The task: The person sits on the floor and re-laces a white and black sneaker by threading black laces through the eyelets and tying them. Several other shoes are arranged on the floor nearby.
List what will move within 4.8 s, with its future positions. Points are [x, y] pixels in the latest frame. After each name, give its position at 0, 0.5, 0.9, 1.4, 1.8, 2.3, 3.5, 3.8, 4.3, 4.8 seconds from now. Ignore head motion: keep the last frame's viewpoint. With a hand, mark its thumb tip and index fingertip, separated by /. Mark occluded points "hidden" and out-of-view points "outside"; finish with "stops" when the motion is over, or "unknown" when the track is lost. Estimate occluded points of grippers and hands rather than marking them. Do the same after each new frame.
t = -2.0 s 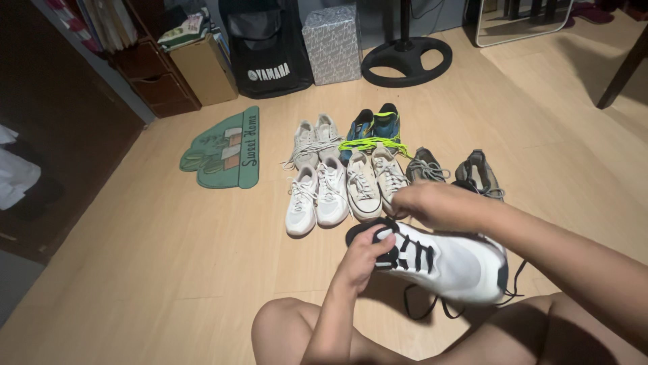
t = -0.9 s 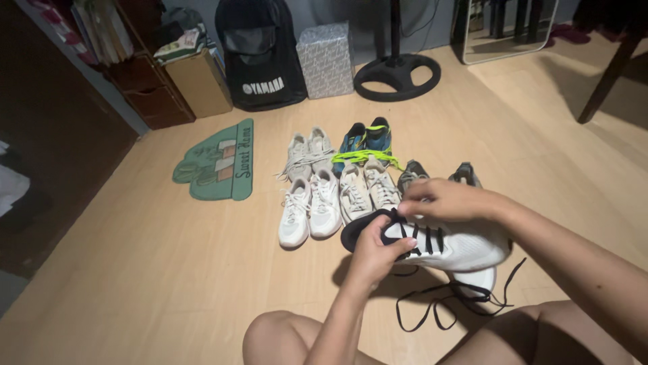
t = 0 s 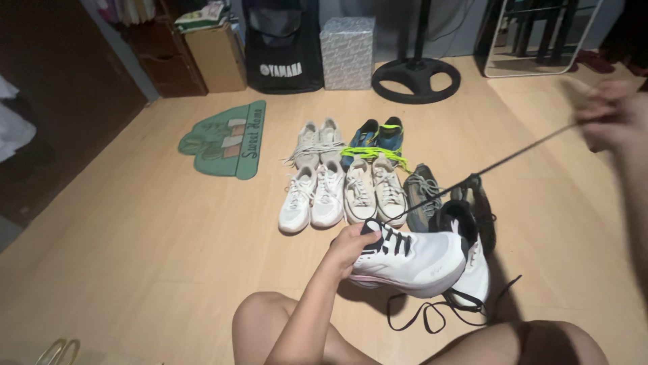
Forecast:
white and black sneaker: [410, 260] [419, 250] [423, 263] [415, 277] [409, 275] [416, 261] [378, 206] [334, 187] [355, 169] [376, 168]
black shoelace: [446, 193] [406, 233] [408, 244] [401, 249] [395, 249] [401, 241] [366, 211] [370, 210] [364, 193] [374, 190]
left hand: [379, 234]/[384, 232] [386, 255]/[393, 229] [391, 253]/[401, 231] [395, 241]/[397, 222] [385, 264]/[393, 222] [397, 247]/[394, 220] [345, 207]/[361, 200] [320, 206]/[326, 189] [350, 200]/[351, 175] [351, 198]/[366, 177]
right hand: [601, 84]/[604, 86] [476, 150]/[452, 131] [408, 240]/[396, 241] [400, 245]/[397, 245] [393, 248]/[395, 250] [402, 240]/[404, 243] [397, 235]/[394, 233] [475, 173]/[473, 169] [389, 214]/[389, 211] [393, 208]/[394, 213]

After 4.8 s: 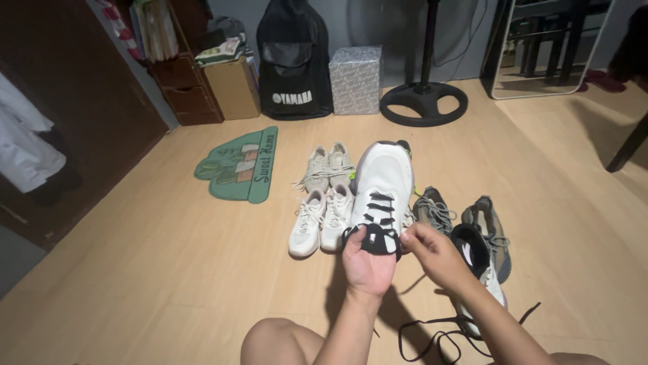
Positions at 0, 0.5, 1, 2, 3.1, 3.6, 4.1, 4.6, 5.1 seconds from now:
white and black sneaker: [383, 198] [407, 205] [405, 212] [400, 251] [401, 265] stops
black shoelace: [383, 218] [407, 218] [412, 220] [396, 239] [398, 244] [403, 245] [403, 243] [399, 248] [400, 257]
left hand: [360, 227]/[375, 206] [388, 236]/[402, 217] [394, 243]/[407, 237] [368, 235]/[384, 244] [393, 241]/[399, 236] [395, 243]/[396, 239] [398, 247]/[397, 249] [395, 245]/[397, 248] [371, 255]/[365, 252]
right hand: [402, 236]/[403, 241] [413, 234]/[420, 226] [424, 246]/[430, 229] [415, 257]/[414, 242] [404, 219]/[411, 228] [439, 200]/[438, 192] [392, 268]/[400, 245] [405, 250]/[399, 258] [442, 249]/[446, 253]

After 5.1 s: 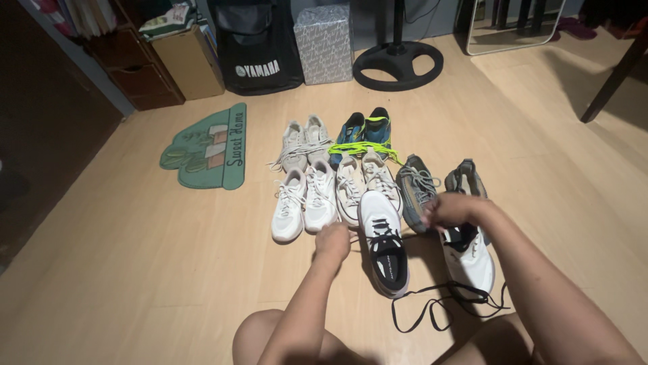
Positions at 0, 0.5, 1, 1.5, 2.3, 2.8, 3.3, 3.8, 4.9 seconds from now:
white and black sneaker: [383, 243] [383, 243] [383, 243] [383, 243] [383, 243] [383, 243] [387, 247] [333, 235] [331, 242]
white and black sneaker: [468, 253] [468, 253] [468, 253] [468, 253] [468, 253] [468, 253] [478, 242] [484, 225] [453, 346]
black shoelace: [383, 233] [382, 232] [384, 221] [388, 225] [382, 230] [387, 233] [363, 237] [333, 253] [333, 247]
loose black shoelace: [446, 300] [446, 300] [446, 300] [446, 300] [446, 300] [446, 300] [446, 300] [446, 300] [392, 325]
left hand: [353, 234]/[346, 231] [357, 227]/[355, 232] [381, 221]/[380, 214] [383, 229]/[379, 226] [353, 221]/[355, 224] [365, 241]/[374, 236] [384, 268]/[383, 263] [341, 203]/[332, 204] [370, 309]/[355, 298]
right hand: [425, 221]/[429, 224] [403, 202]/[402, 208] [390, 224]/[385, 217] [387, 218]/[390, 225] [408, 220]/[408, 228] [410, 223]/[411, 213] [445, 249]/[443, 231] [453, 253]/[454, 248] [426, 247]/[430, 245]

